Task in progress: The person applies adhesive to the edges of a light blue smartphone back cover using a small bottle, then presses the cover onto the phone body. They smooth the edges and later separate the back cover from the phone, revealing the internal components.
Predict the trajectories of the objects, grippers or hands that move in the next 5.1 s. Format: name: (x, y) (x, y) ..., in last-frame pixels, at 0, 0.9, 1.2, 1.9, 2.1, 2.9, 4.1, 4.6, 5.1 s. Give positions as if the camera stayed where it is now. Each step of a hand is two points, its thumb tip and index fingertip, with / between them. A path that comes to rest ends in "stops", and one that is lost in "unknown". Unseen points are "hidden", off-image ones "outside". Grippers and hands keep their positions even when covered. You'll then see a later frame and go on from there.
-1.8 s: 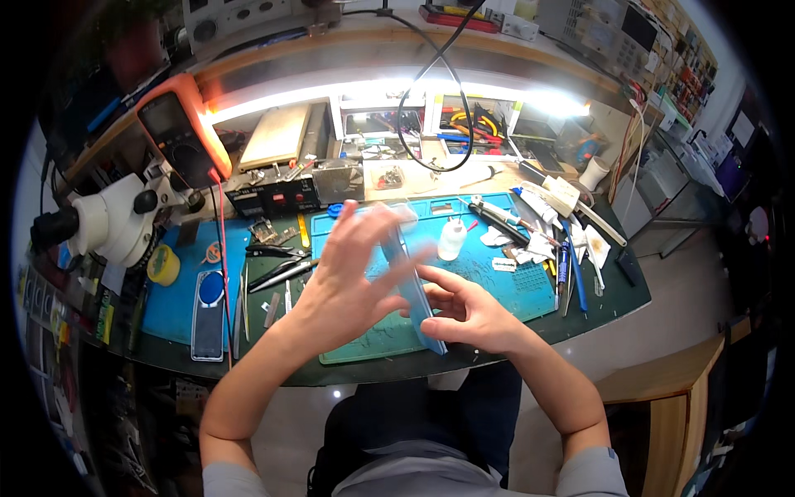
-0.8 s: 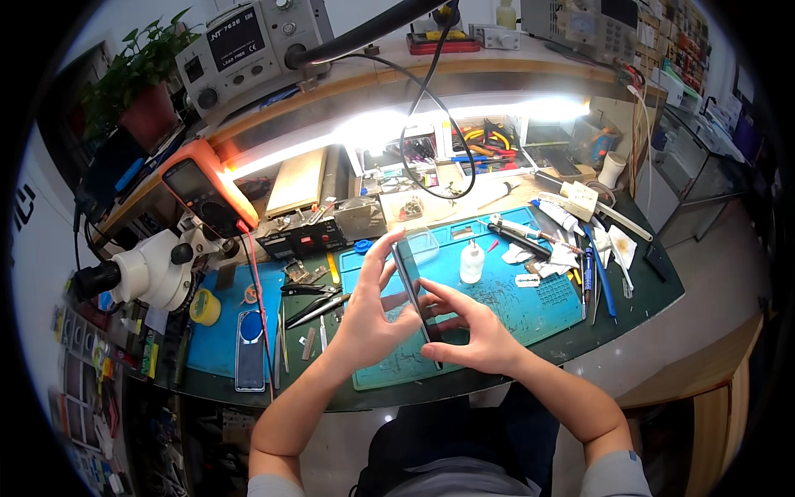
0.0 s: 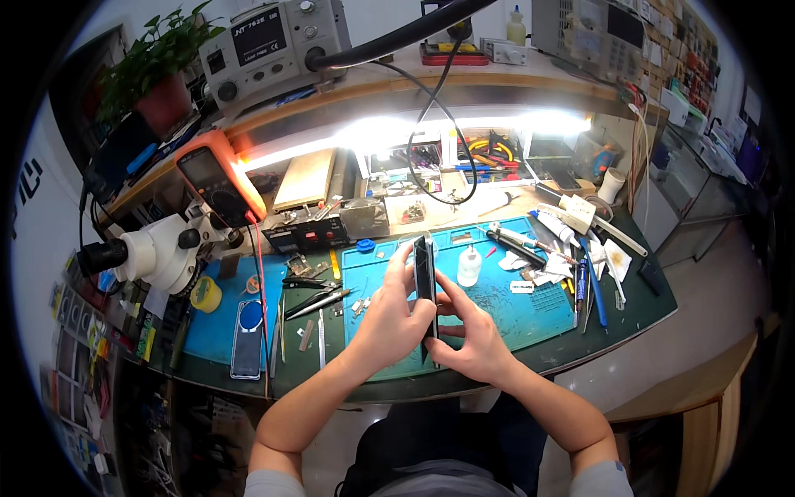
smartphone body with exposed internals: (430, 296) (430, 301) (432, 301) (437, 300) (438, 300) (443, 297) (443, 309) (467, 304) (425, 332)
light blue phone back cover: (422, 293) (422, 301) (423, 301) (424, 301) (423, 297) (418, 298) (398, 321) (361, 319) (328, 345)
left hand: (425, 300)/(409, 248) (414, 273)/(410, 235) (414, 266)/(410, 238) (411, 267)/(402, 231) (418, 292)/(403, 246) (416, 299)/(424, 272) (401, 316)/(406, 298) (365, 312)/(369, 289) (328, 334)/(330, 318)

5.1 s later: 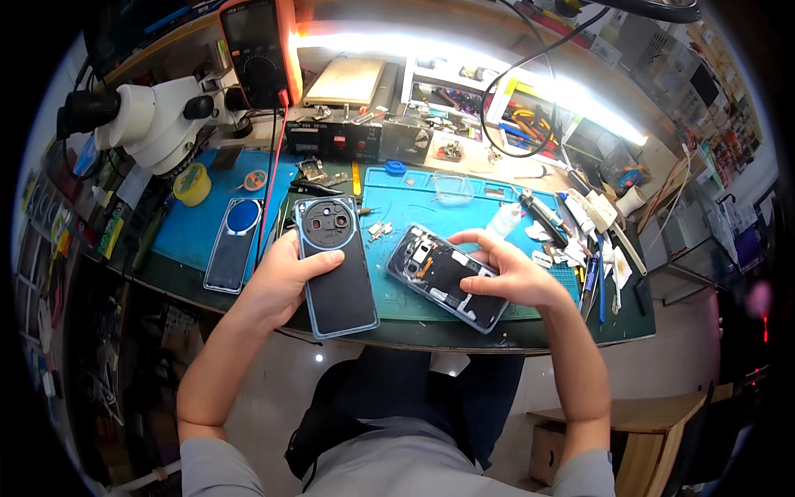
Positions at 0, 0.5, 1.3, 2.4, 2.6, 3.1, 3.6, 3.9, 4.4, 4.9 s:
smartphone body with exposed internals: (447, 277) (449, 283) (449, 283) (449, 283) (444, 282) (513, 220) (503, 213) (501, 210) (503, 217) (503, 217)
light blue phone back cover: (335, 267) (301, 318) (340, 255) (295, 282) (294, 296) (329, 307) (397, 303) (411, 289) (422, 292) (420, 297)
small translucent needle-tip bottle: (504, 221) (504, 221) (566, 165) (552, 174) stops
left hand: (341, 254)/(343, 236) (294, 315)/(294, 279) (324, 250)/(322, 214) (286, 283)/(282, 248) (280, 295)/(277, 259) (315, 305)/(319, 269) (384, 295)/(389, 262) (398, 280)/(411, 253) (424, 275)/(427, 275) (425, 277)/(425, 278)
right hand: (464, 287)/(452, 251) (506, 267)/(508, 246) (549, 164)/(564, 153) (521, 236)/(538, 206) (461, 331)/(468, 258) (506, 260)/(539, 218) (491, 236)/(531, 206) (493, 237)/(518, 210) (477, 288)/(465, 268) (477, 284)/(462, 279)

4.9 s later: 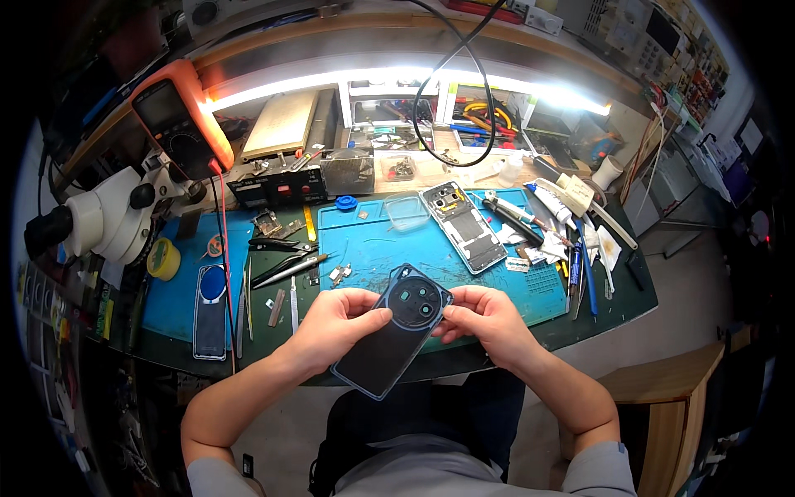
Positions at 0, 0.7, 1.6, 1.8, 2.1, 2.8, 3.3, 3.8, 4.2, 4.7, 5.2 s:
light blue phone back cover: (393, 331) (360, 339) (403, 322) stops
small translucent needle-tip bottle: (511, 166) (511, 166) (511, 166) (511, 166) (511, 166) (511, 166) (464, 198) (400, 241) stops
small metal scraper tool: hidden hidden (548, 271) (542, 272) (516, 295) (525, 306) (526, 309) (496, 308) (455, 307) stops
left hand: (390, 313)/(393, 312) (363, 325)/(370, 306) (385, 339)/(395, 294) (387, 327)/(397, 289) (456, 313)/(465, 287) (528, 135)/(515, 136) (520, 165)/(512, 143) (397, 255)/(405, 198) (391, 268)/(375, 196) (389, 360)/(386, 293) (390, 360)/(385, 294)
right hand: (445, 309)/(431, 305) (529, 277)/(524, 274) (552, 272)/(552, 263) (548, 275)/(542, 265) (527, 296)/(515, 291) (530, 306)/(528, 300) (534, 306)/(534, 304) (503, 305)/(496, 298) (460, 309)/(463, 302) (455, 313)/(460, 306) (454, 312)/(460, 311)

